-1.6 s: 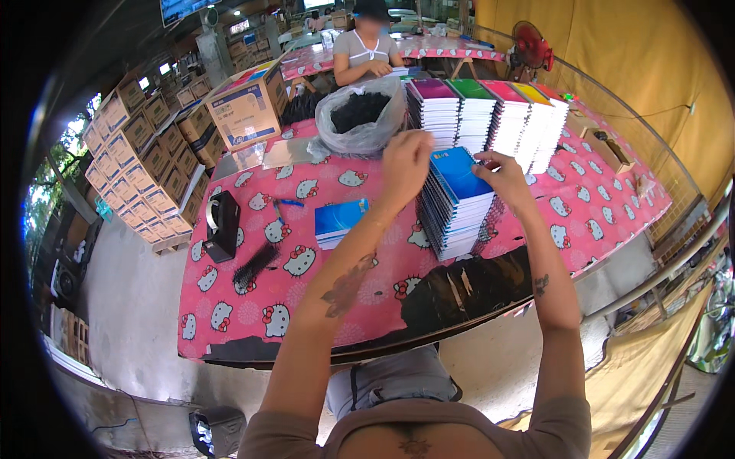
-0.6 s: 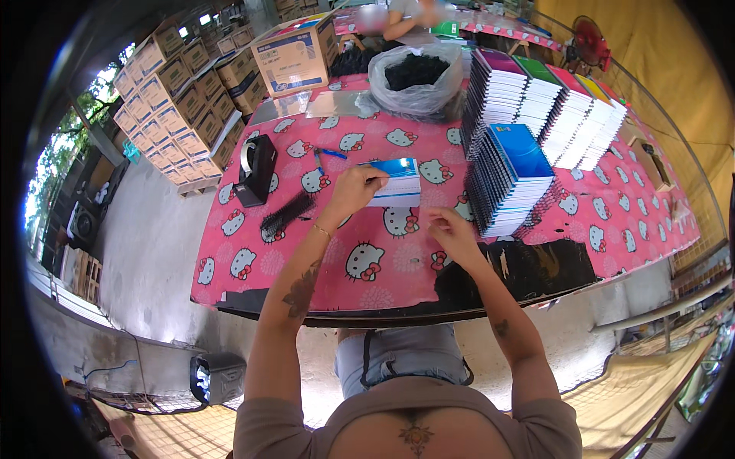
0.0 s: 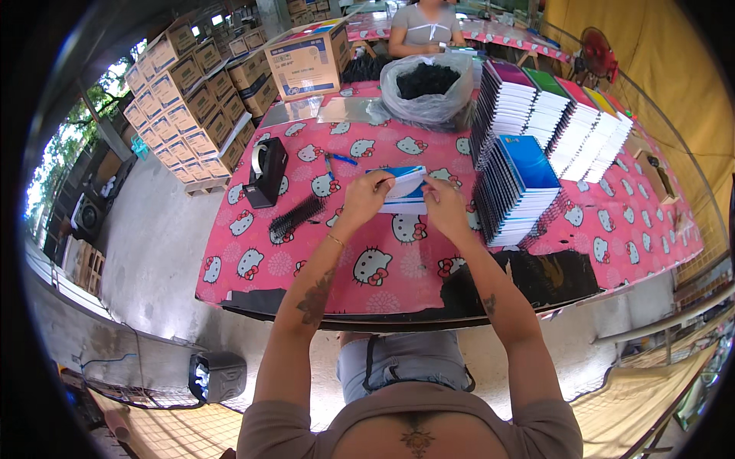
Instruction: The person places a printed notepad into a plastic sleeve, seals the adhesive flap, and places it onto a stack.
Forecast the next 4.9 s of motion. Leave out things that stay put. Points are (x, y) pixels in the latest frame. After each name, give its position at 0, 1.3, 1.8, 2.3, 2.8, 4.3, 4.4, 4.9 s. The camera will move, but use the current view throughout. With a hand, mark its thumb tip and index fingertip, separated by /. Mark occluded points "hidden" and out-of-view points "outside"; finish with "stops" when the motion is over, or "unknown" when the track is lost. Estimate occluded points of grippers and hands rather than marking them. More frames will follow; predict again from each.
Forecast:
blue notepad: (401, 182) (407, 261) (409, 260) (407, 261) (407, 263) (413, 271) stops
black spiral coil: hidden (302, 211) (356, 260) (360, 255) (368, 258) stops
left hand: (392, 184)/(392, 178) (313, 216)/(309, 202) (366, 262)/(367, 248) (368, 253)/(367, 248) (378, 255)/(373, 248) (374, 253)/(384, 256) (371, 250)/(383, 255) (368, 247)/(381, 256)
right hand: (425, 199)/(425, 176) (417, 265)/(413, 253) (419, 266)/(414, 253) (419, 267)/(414, 255) (423, 267)/(419, 257) (427, 278)/(422, 267) stops

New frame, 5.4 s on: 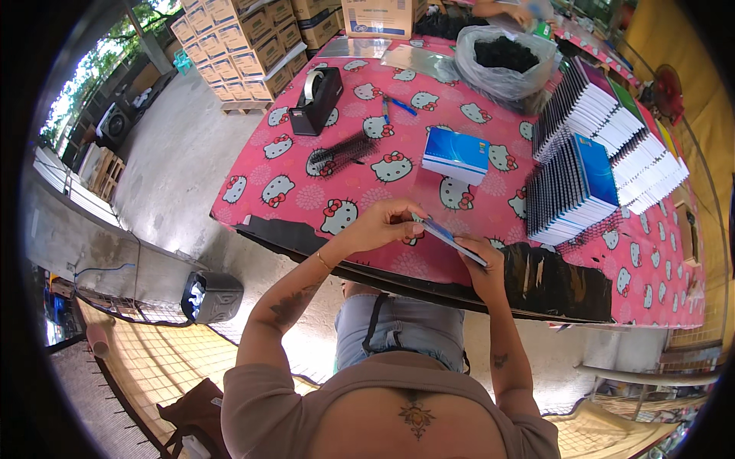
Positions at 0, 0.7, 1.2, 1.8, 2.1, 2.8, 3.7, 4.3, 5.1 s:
blue notepad: (452, 242) (452, 244) (449, 244) (453, 248) (454, 247) (441, 247) (434, 238) (438, 240) (613, 155)
black spiral coil: (408, 219) (409, 220) (421, 214) (435, 214) (441, 219) hidden (428, 226) (442, 231) (613, 149)
left hand: (420, 226)/(428, 219) (417, 228)/(425, 216) (435, 230)/(435, 196) (448, 235)/(439, 183) (448, 251)/(442, 194) unknown
right hand: (461, 254)/(458, 239) (460, 253)/(457, 239) (457, 249)/(457, 236) (457, 247)/(457, 234) (455, 250)/(454, 236) (444, 255)/(442, 239) (443, 249)/(439, 233) (471, 252)/(471, 245) (609, 202)/(629, 187)

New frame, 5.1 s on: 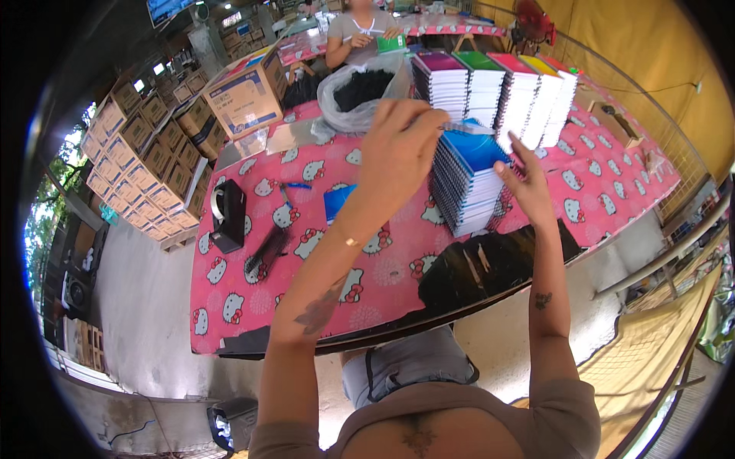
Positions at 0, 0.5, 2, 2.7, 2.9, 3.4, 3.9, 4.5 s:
blue notepad: (465, 127) (471, 145) stops
blue notepad: (341, 202) (341, 202) (347, 198) (386, 258) (380, 267) stops
black spiral coil: (459, 124) (451, 151) stops
black spiral coil: hidden hidden hidden hidden hidden (262, 255) (330, 275) (334, 273)
left hand: (432, 133)/(443, 118) (447, 162)/(461, 150) (348, 217)/(347, 209) (366, 258)/(371, 243) (363, 274)/(355, 252) (274, 250)/(267, 246) (335, 277)/(332, 269) (336, 270)/(334, 272)
right hand: (497, 164)/(512, 137) (483, 178)/(497, 144) (409, 278)/(403, 269) (397, 265)/(396, 237) (387, 268)/(389, 249) (391, 277)/(387, 266) stops

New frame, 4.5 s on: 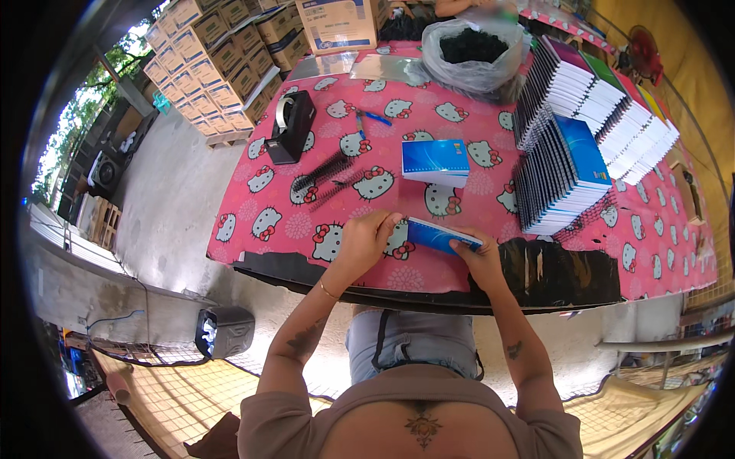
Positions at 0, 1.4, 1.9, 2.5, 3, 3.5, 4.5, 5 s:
blue notepad: (443, 238) (449, 251) (455, 253) (446, 254) (444, 257) (428, 253) stops
black spiral coil: (393, 221) (420, 222) (436, 227) (430, 232) (429, 248) (418, 237) (425, 238) (432, 242)
left hand: (397, 219)/(393, 221) (432, 253)/(418, 206) (444, 291)/(436, 238) (453, 286)/(444, 233) (457, 288)/(450, 241) (451, 298)/(446, 254) (449, 252)/(453, 237) (446, 257)/(452, 242)
right hand: (452, 244)/(450, 231) (455, 251)/(456, 238) (459, 252)/(459, 237) (453, 258)/(451, 245) (444, 262)/(443, 249) (442, 262)/(439, 254) (470, 249)/(464, 242) (462, 249)/(469, 246)

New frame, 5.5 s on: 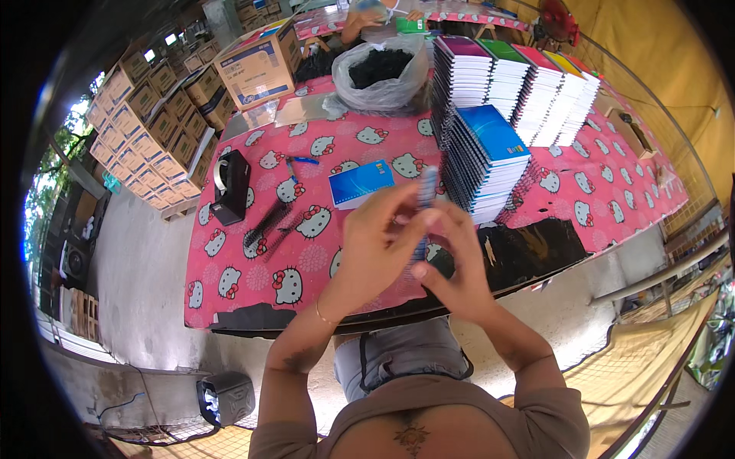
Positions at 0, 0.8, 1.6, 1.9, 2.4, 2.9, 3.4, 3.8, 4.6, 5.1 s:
blue notepad: (424, 216) (491, 127) stops
blue notepad: (362, 181) (362, 181) (362, 181) (364, 177) (400, 249) (390, 251) (392, 253) (395, 255) (393, 265) (392, 266)
black spiral coil: (427, 207) (510, 117) hidden hidden hidden hidden hidden hidden hidden hidden
black spiral coil: hidden hidden hidden hidden hidden (271, 223) (337, 257) (341, 254) (345, 257) (345, 263)
left hand: (427, 218)/(424, 186) (390, 133)/(393, 127) (363, 197)/(365, 183) (362, 188)/(365, 182) (378, 239)/(373, 219) (291, 222)/(286, 213) (347, 254)/(346, 246) (352, 252)/(348, 246) (355, 260)/(356, 245) (345, 253)/(359, 256)
right hand: (423, 248)/(439, 199) (511, 131)/(517, 113) (476, 159)/(473, 135) (418, 215)/(415, 188) (409, 253)/(415, 233) (398, 255)/(393, 243) (400, 257)/(396, 246) (402, 260)/(398, 249) (402, 269)/(398, 258) (401, 273)/(395, 263)

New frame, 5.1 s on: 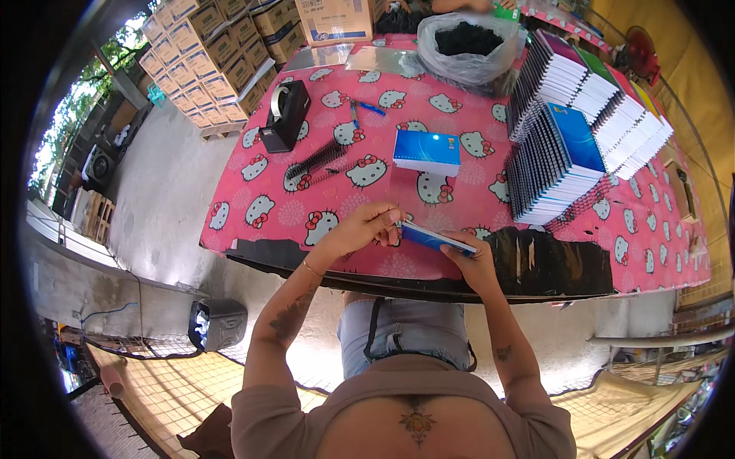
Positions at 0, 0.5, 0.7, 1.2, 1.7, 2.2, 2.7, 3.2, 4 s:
black spiral coil: (392, 221) (391, 223) (388, 223) (394, 220) (403, 218) (419, 204) (415, 206) (421, 212) (420, 219)
left hand: (396, 212)/(407, 219) (396, 215)/(404, 222) (403, 227)/(409, 220) (410, 228)/(412, 219) (414, 223)/(412, 212) (435, 249)/(423, 202) (444, 271)/(433, 220) (454, 264)/(442, 210) (454, 280)/(452, 235)
right hand: (443, 249)/(440, 237) (443, 252)/(440, 238) (443, 250)/(441, 237) (445, 248)/(443, 236) (444, 245)/(444, 233) (452, 238)/(453, 225) (453, 239)/(452, 226) (445, 239)/(444, 225) (441, 246)/(438, 233)

